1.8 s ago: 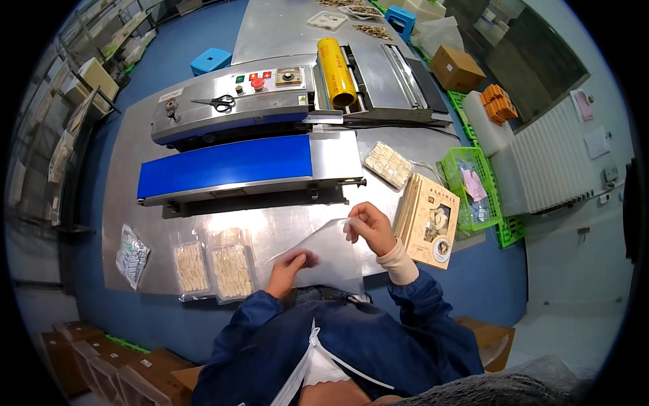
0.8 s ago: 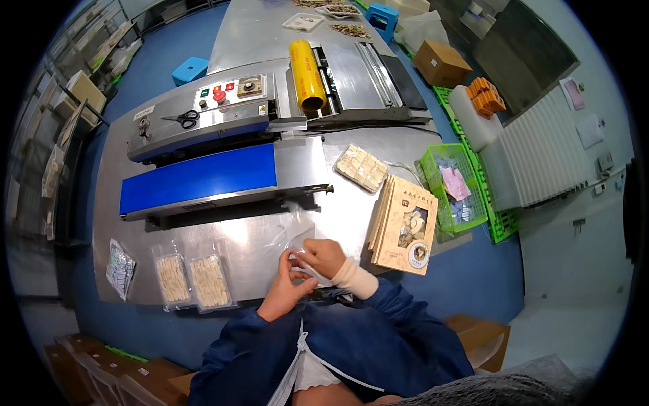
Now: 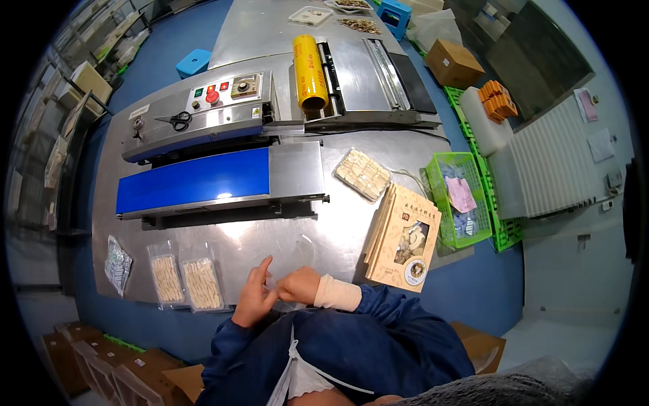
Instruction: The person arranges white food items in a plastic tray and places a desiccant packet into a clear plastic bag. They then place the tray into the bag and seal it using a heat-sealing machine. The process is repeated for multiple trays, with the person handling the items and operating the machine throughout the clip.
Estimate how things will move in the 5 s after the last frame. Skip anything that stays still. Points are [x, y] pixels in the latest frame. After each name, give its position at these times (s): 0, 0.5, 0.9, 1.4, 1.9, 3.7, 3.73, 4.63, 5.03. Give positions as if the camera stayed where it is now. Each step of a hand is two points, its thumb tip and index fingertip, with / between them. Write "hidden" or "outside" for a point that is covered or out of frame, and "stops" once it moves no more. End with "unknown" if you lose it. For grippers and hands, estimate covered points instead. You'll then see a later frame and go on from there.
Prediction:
clear plastic bag: [294, 266] [282, 276] [217, 274] [158, 283] [177, 286] [222, 236] [222, 236] [182, 236] [190, 240]
plastic tray of white slices: [362, 175] [362, 175] [362, 175] [371, 156] [303, 172] [190, 316] [191, 316] [167, 287] [167, 292]
left hand: [271, 288]/[272, 261] [250, 277]/[249, 274] [184, 300]/[181, 302] [148, 323]/[146, 322] [144, 294]/[144, 285] [205, 277]/[196, 259] [207, 279]/[198, 261] [182, 264]/[190, 248] [179, 259]/[191, 242]
right hand: [280, 295]/[288, 292] [302, 225]/[295, 235] [355, 187]/[349, 189] [382, 164]/[377, 164] [371, 166]/[368, 168] [262, 251]/[250, 250] [263, 254]/[253, 255] [251, 280]/[244, 279] [254, 276]/[249, 267]

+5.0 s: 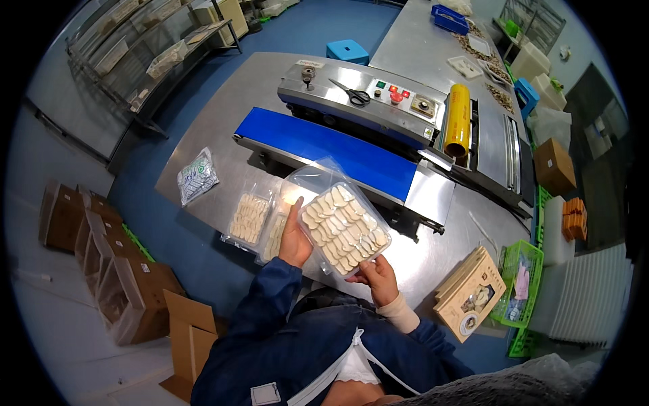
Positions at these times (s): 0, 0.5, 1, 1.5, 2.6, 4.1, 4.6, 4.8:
clear plastic bag: [322, 198] [342, 211] [375, 259] [379, 265] [391, 266] [383, 272] [394, 235] [395, 224]
plastic tray of white slices: [343, 227] [349, 221] [369, 254] [371, 262] [382, 262] [380, 277] [391, 243] [392, 232]
left hand: [302, 208]/[320, 200] [314, 211]/[339, 202] [314, 230]/[338, 231] [380, 243]/[394, 247] [393, 254]/[407, 252] [368, 258]/[388, 234] [387, 198]/[395, 196] [391, 175]/[400, 177]
right hand: [366, 259]/[361, 250] [368, 259]/[369, 256] [393, 287]/[395, 285] [513, 313]/[512, 311] [527, 300]/[527, 300] [411, 299]/[411, 294] [441, 225]/[438, 218] [442, 204]/[435, 205]

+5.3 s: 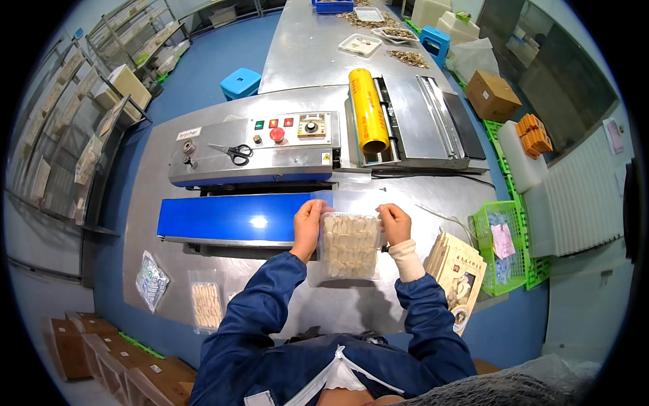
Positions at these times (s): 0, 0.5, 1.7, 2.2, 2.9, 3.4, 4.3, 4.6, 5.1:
clear plastic bag: [351, 239] [357, 238] [321, 232] [305, 222] [308, 196] [308, 196] [308, 196] [308, 196] [206, 208]
plastic tray of white slices: [351, 245] [357, 245] [321, 236] [306, 224] [306, 197] [306, 197] [306, 197] [306, 197] [205, 209]
bagged tray of white slices: [243, 308] [243, 308] [243, 308] [243, 308] [243, 308] [244, 317] [223, 300] [245, 301] [238, 303]
left hand: [319, 203]/[326, 204] [332, 195]/[339, 199] [293, 187]/[298, 189] [259, 196]/[261, 194] [200, 302]/[196, 299] [203, 298]/[199, 291] [208, 254]/[216, 253] [179, 249]/[191, 248] [170, 242]/[175, 238]
right hand: [381, 207]/[378, 213] [393, 200]/[388, 206] [351, 185]/[351, 197] [332, 185]/[335, 199] [298, 288]/[299, 290] [280, 285]/[280, 286] [310, 279]/[310, 279] [334, 278]/[332, 279] [325, 277]/[325, 279]

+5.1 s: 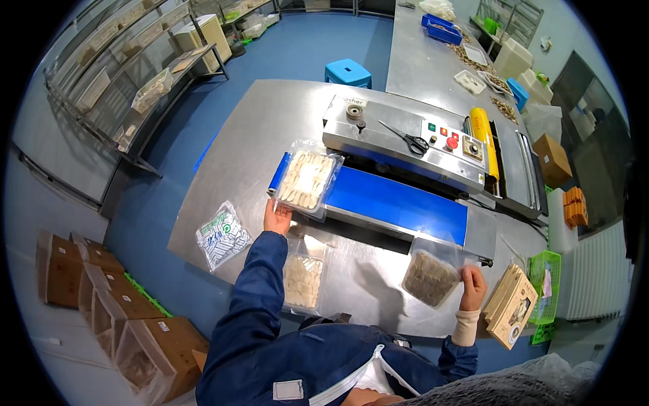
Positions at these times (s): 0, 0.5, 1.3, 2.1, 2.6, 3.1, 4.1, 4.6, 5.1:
clear plastic bag: [306, 179] [282, 172] [234, 192] [248, 186] stops
plastic tray of white slices: [306, 180] [283, 175] [237, 195] [249, 187] stops
bagged tray of white slices: [431, 277] [424, 283] [389, 271] [406, 272] [439, 256] [476, 251] [459, 233] [443, 224] [423, 214]
left hand: [270, 199]/[275, 197] [250, 203]/[253, 199] [213, 226]/[216, 223] [293, 201]/[299, 194] [429, 213]/[433, 218] [462, 209]/[465, 215] [433, 192]/[438, 197] [404, 193]/[405, 191] [244, 268]/[241, 266]
right hand: [467, 271]/[463, 273] [462, 276]/[459, 278] [435, 257]/[432, 261] [448, 262]/[442, 264] [470, 247]/[463, 247] [499, 232]/[494, 237] [476, 208]/[472, 215] [464, 204]/[460, 211] [408, 274]/[403, 274]

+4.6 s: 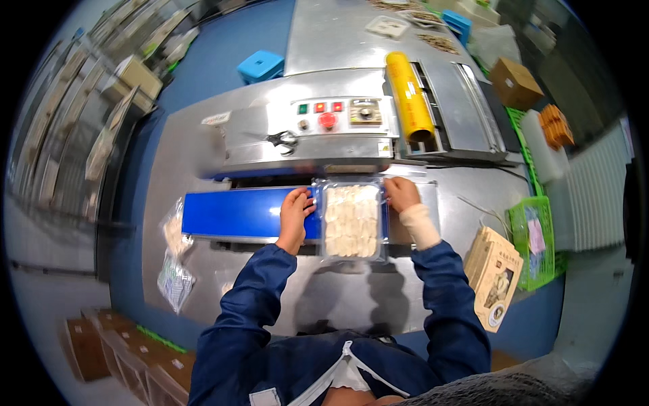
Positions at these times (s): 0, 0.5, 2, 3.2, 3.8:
bagged tray of white slices: [351, 220] [306, 226] [306, 226] [306, 226] [176, 215]
printed bag of desiccant packets: [175, 281] [175, 281] [167, 301] [120, 301] [120, 301]
left hand: [303, 194]/[306, 189] [200, 302]/[199, 300] [180, 301]/[185, 294] [174, 268]/[174, 264] [177, 227]/[183, 220]
right hand: [388, 179]/[388, 188] [307, 297]/[304, 296] [202, 284]/[206, 283] [233, 280]/[238, 281] [262, 278]/[263, 279]

